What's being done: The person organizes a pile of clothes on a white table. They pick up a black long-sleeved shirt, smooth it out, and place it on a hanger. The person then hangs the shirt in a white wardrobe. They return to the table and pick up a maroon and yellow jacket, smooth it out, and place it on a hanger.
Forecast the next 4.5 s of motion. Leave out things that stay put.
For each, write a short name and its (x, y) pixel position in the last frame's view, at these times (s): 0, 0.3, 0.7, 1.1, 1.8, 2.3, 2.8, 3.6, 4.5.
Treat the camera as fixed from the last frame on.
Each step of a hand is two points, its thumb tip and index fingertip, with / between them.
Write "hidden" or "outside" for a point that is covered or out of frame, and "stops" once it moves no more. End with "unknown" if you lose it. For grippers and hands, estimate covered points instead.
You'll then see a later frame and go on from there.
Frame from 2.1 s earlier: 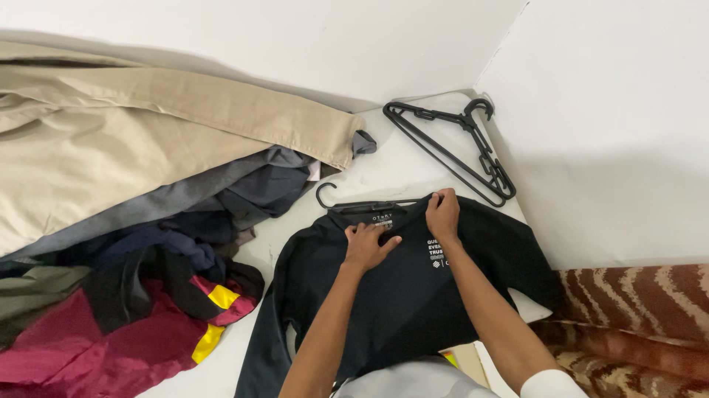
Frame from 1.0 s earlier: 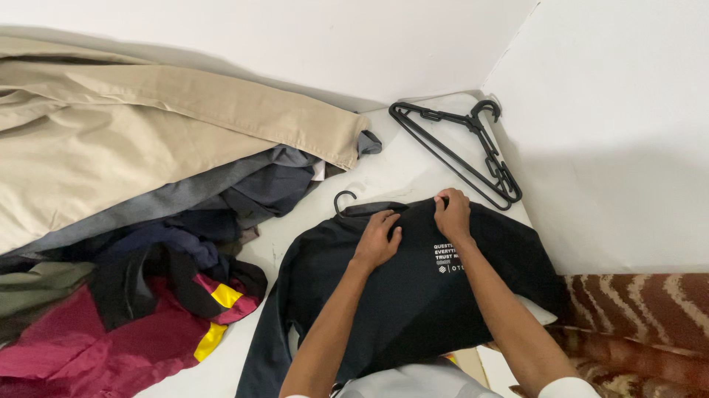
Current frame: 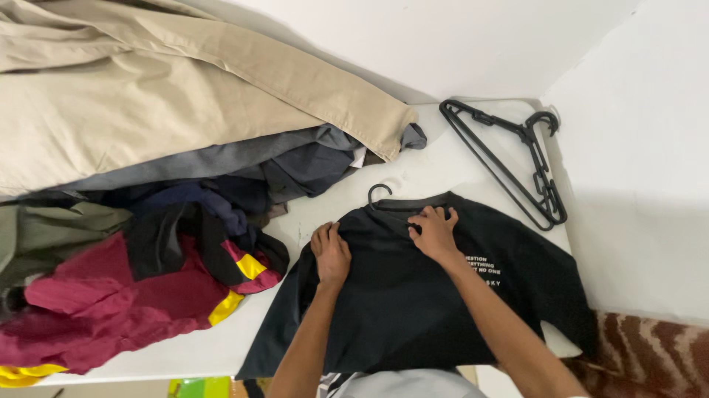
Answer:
black long-sleeved shirt: (404, 293) (404, 289) (410, 284) (408, 287) (421, 290) (418, 296) (418, 294) (415, 297) (423, 300)
black plastic hanger: (384, 211) (385, 206) (419, 195) (412, 199) (415, 190) (417, 192) (416, 190) (416, 190) (423, 194)
left hand: (340, 237)/(336, 222) (340, 229)/(335, 216) (336, 232)/(330, 218) (356, 226)/(346, 207) (365, 225)/(352, 205) (374, 213)/(372, 195) (373, 207)/(372, 196) (372, 212)/(372, 199) (361, 238)/(356, 219)
right hand: (410, 230)/(410, 223) (410, 215)/(412, 209) (451, 200)/(446, 194) (428, 199)/(427, 198) (465, 185)/(461, 180) (449, 214)/(457, 199) (452, 210)/(456, 201) (455, 204)/(459, 197) (479, 222)/(484, 206)

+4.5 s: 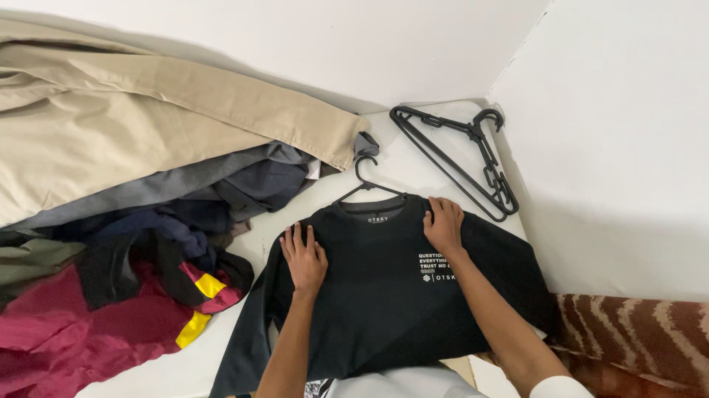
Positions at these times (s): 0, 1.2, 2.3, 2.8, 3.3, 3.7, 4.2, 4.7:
black long-sleeved shirt: (382, 296) (376, 295) (434, 355) outside outside outside outside outside
black plastic hanger: (370, 193) (372, 191) (468, 306) outside outside outside outside outside
left hand: (316, 244)/(308, 226) (309, 238)/(294, 206) (389, 317)/(389, 286) (455, 374)/(467, 351) outside outside outside outside
right hand: (427, 213)/(430, 197) (411, 230)/(431, 198) (539, 352)/(544, 342) outside outside outside outside outside

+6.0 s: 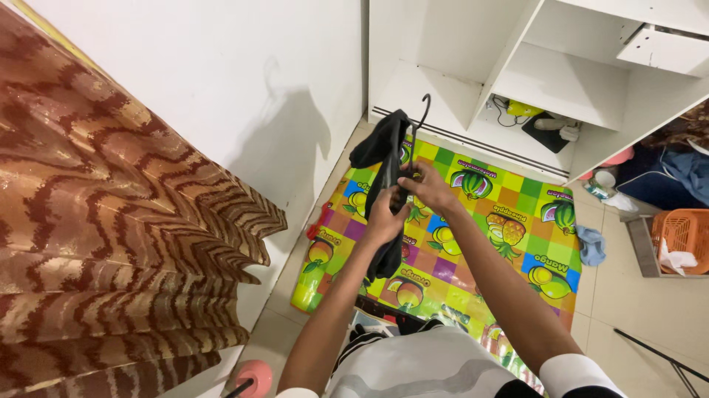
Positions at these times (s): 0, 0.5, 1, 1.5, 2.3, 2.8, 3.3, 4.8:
black long-sleeved shirt: (384, 182) (396, 171) (408, 199) (403, 181) (409, 195) (413, 219) (410, 150) (380, 8)
black plastic hanger: (412, 142) (423, 135) (421, 145) (420, 135) (435, 130) (429, 141) (420, 104) outside
left hand: (410, 205)/(400, 189) (409, 204)/(402, 192) (386, 202)/(380, 193) (401, 199)/(394, 196) (400, 187)/(401, 175) (403, 181)/(408, 176) (422, 160)/(420, 153) (389, 15)/outside
right hand: (398, 180)/(401, 170) (412, 175)/(411, 165) (408, 177)/(402, 172) (398, 195)/(400, 206) (421, 186)/(423, 188) (420, 191)/(420, 182) (428, 172)/(426, 159) (396, 24)/(397, 10)

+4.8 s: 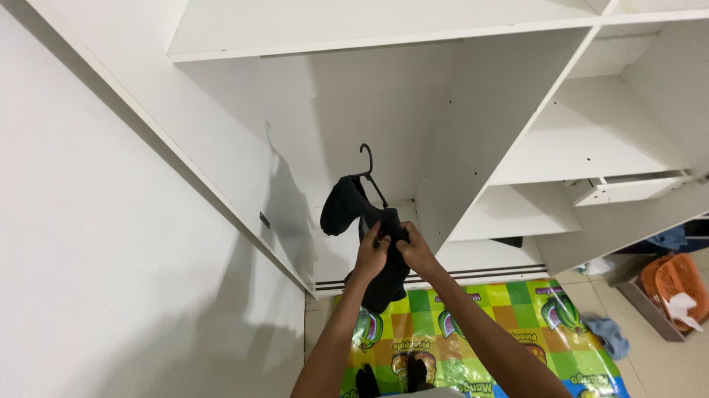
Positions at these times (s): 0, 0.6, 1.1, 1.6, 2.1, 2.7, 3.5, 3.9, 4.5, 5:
black long-sleeved shirt: (377, 234) (399, 202) (414, 162) (414, 108) (462, 51) (453, 55) (444, 88) (447, 103) (468, 119) hidden
black plastic hanger: (369, 185) (387, 139) (404, 86) (427, 12) outside outside outside (462, 7) hidden hidden
left hand: (387, 236)/(380, 220) (406, 187)/(399, 173) (414, 127)/(413, 113) (420, 69)/(426, 52) outside (459, 1)/outside (417, 126)/(420, 122) (404, 162)/(406, 158) (382, 221)/(381, 221) (324, 325)/(324, 323)
right hand: (399, 244)/(393, 230) (416, 190)/(410, 181) (418, 129)/(416, 123) (432, 60)/(431, 57) outside outside (444, 98)/(456, 94) (452, 136)/(463, 120) (395, 201)/(393, 196) (325, 291)/(321, 289)

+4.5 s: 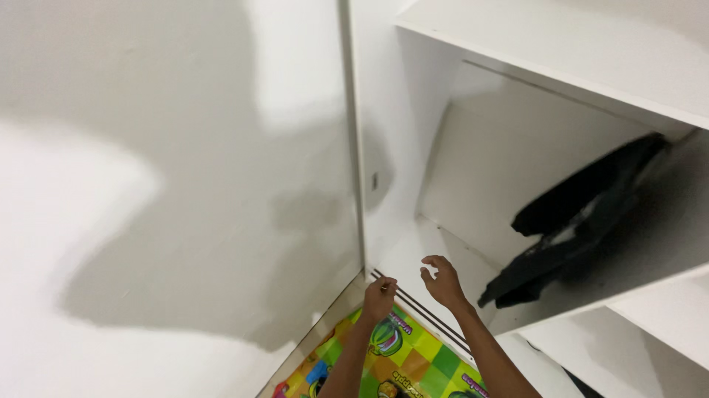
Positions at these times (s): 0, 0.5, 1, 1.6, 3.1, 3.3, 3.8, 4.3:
left hand: (395, 282)/(396, 280) (263, 367)/(268, 361) outside outside unknown
right hand: (423, 271)/(424, 263) (285, 330)/(285, 323) outside outside unknown

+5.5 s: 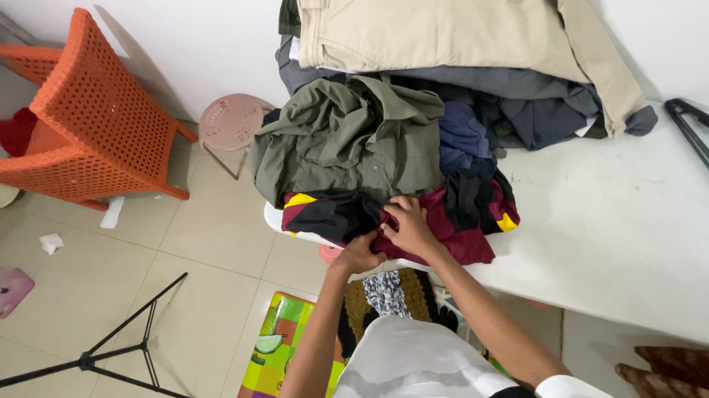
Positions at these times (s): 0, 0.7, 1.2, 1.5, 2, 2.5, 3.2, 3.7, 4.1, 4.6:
maroon and yellow jacket: (404, 224) (400, 239) (394, 233) (393, 233) (406, 246) (406, 240) (403, 240) (409, 245) (413, 246) (408, 249)
left hand: (383, 257)/(378, 229) (377, 249)/(362, 225) (375, 265)/(362, 247) (368, 261)/(353, 250) (378, 236)/(352, 221) (366, 239)/(367, 226) (369, 223)/(339, 201) (369, 233)/(366, 225) (383, 254)/(377, 246) (380, 225)/(369, 213)
right hand: (384, 229)/(386, 209) (411, 247)/(430, 220) (404, 251)/(421, 216) (393, 257)/(405, 229) (377, 220)/(374, 185) (373, 196)/(372, 159) (375, 211)/(369, 180) (371, 209)/(376, 168) (371, 199)/(375, 159) (388, 211)/(375, 190)

